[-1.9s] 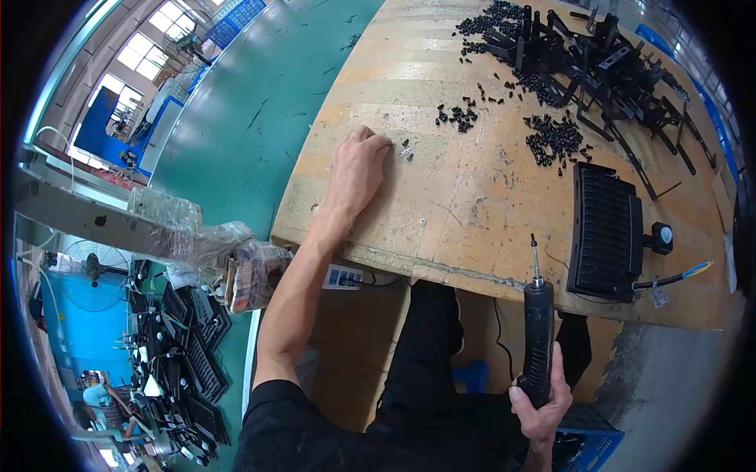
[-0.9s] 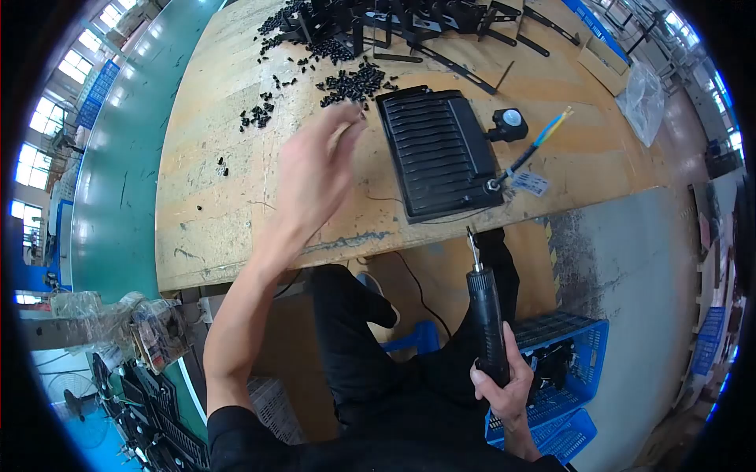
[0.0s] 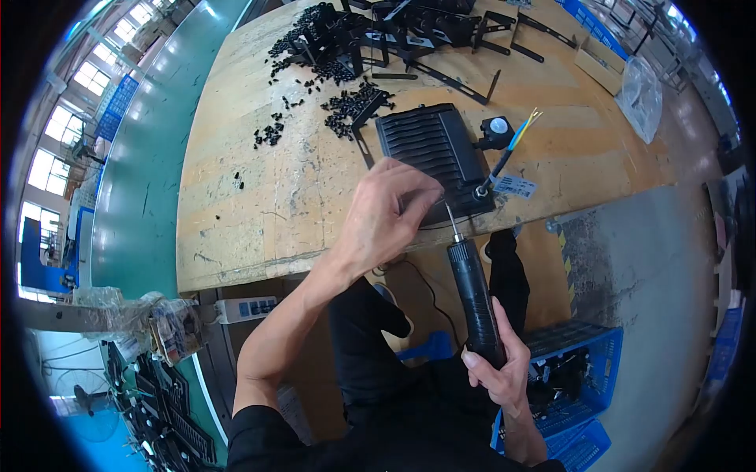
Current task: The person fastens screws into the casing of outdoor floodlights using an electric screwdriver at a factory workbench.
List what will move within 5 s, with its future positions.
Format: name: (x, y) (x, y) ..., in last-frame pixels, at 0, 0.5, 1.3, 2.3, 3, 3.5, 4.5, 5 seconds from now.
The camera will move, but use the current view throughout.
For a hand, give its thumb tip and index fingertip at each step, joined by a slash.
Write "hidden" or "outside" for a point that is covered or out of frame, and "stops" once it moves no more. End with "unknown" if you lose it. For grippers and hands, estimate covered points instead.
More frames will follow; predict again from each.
black electric screwdriver: (474, 297) (472, 293) (473, 305) (471, 297) (482, 310) (483, 309) (535, 335) (486, 336)
black floodlight with motion sensor: (432, 159) (432, 159) (432, 166) (435, 164) (440, 177) (438, 176) (477, 176) (449, 167)
left hand: (431, 195)/(433, 188) (423, 192)/(429, 183) (414, 92)/(417, 85) (462, 121)/(456, 96) (468, 140)/(466, 121) (468, 139)/(463, 123) (455, 162)/(431, 147) (267, 139)/(266, 137)
right hand: (465, 357)/(488, 301) (464, 354)/(488, 297) (462, 360)/(485, 312) (461, 353)/(482, 303) (476, 367)/(489, 318) (479, 359)/(489, 313) (530, 370)/(544, 329) (482, 383)/(499, 330)

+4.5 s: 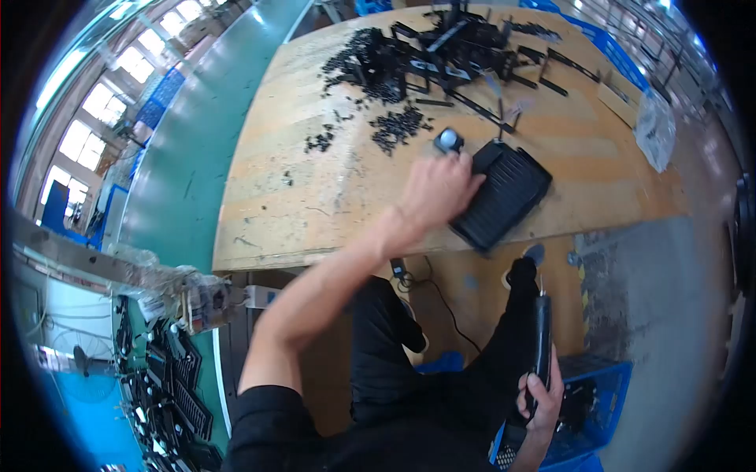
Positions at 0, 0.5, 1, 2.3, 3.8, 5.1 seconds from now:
black electric screwdriver: (541, 345) (495, 338) (454, 342) (413, 328) (451, 318) (495, 319)
black floodlight with motion sensor: (499, 195) (479, 186) stops
left hand: (480, 179)/(460, 166) (320, 145)/(319, 143) (312, 180)/(316, 165) (344, 252)/(351, 242) (277, 184)/(282, 176) (474, 232)/(479, 223)
right hand: (533, 376)/(551, 342) (487, 380)/(508, 336) (447, 388)/(463, 343) (416, 377)/(422, 322) (443, 370)/(464, 320) (484, 369)/(503, 322)

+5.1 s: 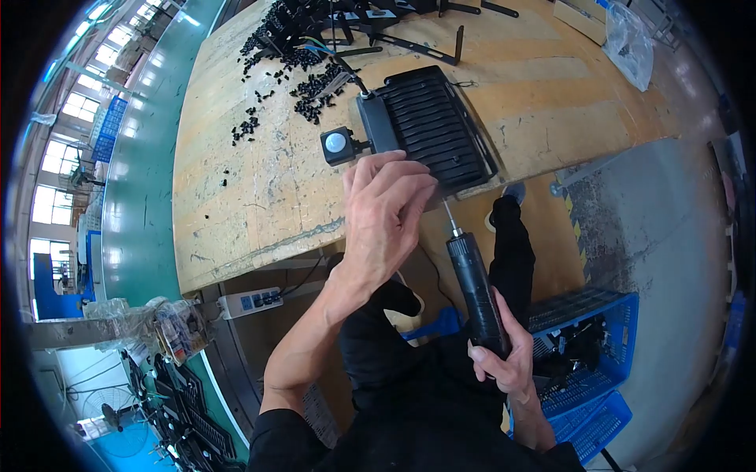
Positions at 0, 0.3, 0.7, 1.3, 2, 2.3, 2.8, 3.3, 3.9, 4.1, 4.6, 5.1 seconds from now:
black electric screwdriver: (475, 289) (477, 285) (477, 283) (468, 285) (467, 282) (461, 282) (604, 204) (534, 63) (527, 63) (524, 60) (515, 48) (526, 60)
black floodlight with motion sensor: (428, 133) (428, 133) (428, 133) (424, 141) (423, 137) (424, 138) (421, 131) (423, 135) (190, 468) outside (130, 421) (138, 367)
left hand: (425, 192)/(428, 181) (429, 196)/(436, 182) (434, 118)/(441, 99) (459, 95)/(444, 79) (461, 96)/(450, 81) (465, 95)/(459, 79) (484, 97)/(466, 67) (458, 181)/(476, 122) outside/(145, 461) outside (133, 433)/(114, 422) (162, 393)/(157, 391)
right hand: (470, 351)/(486, 290) (474, 349)/(488, 289) (474, 343)/(488, 284) (459, 341)/(472, 286) (459, 337)/(476, 279) (482, 338)/(457, 298) (591, 260)/(592, 234) (538, 80)/(553, 64) (526, 84)/(537, 59) (516, 90)/(527, 55) (489, 72)/(503, 45) (382, 156)/(405, 109)

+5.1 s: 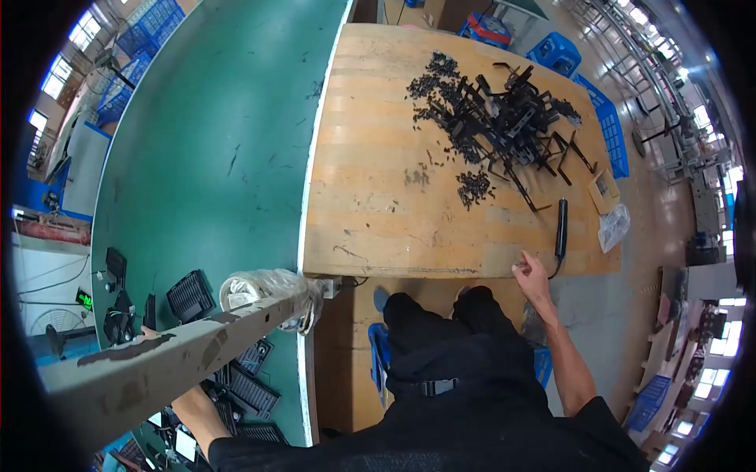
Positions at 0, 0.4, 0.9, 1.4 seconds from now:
left hand: (186, 352)/(179, 348) (235, 373)/(227, 371) (368, 241)/(365, 231) (404, 215)/(405, 202)
right hand: (514, 268)/(523, 251) (413, 236)/(410, 225) (414, 203)/(413, 197) (443, 202)/(441, 195)

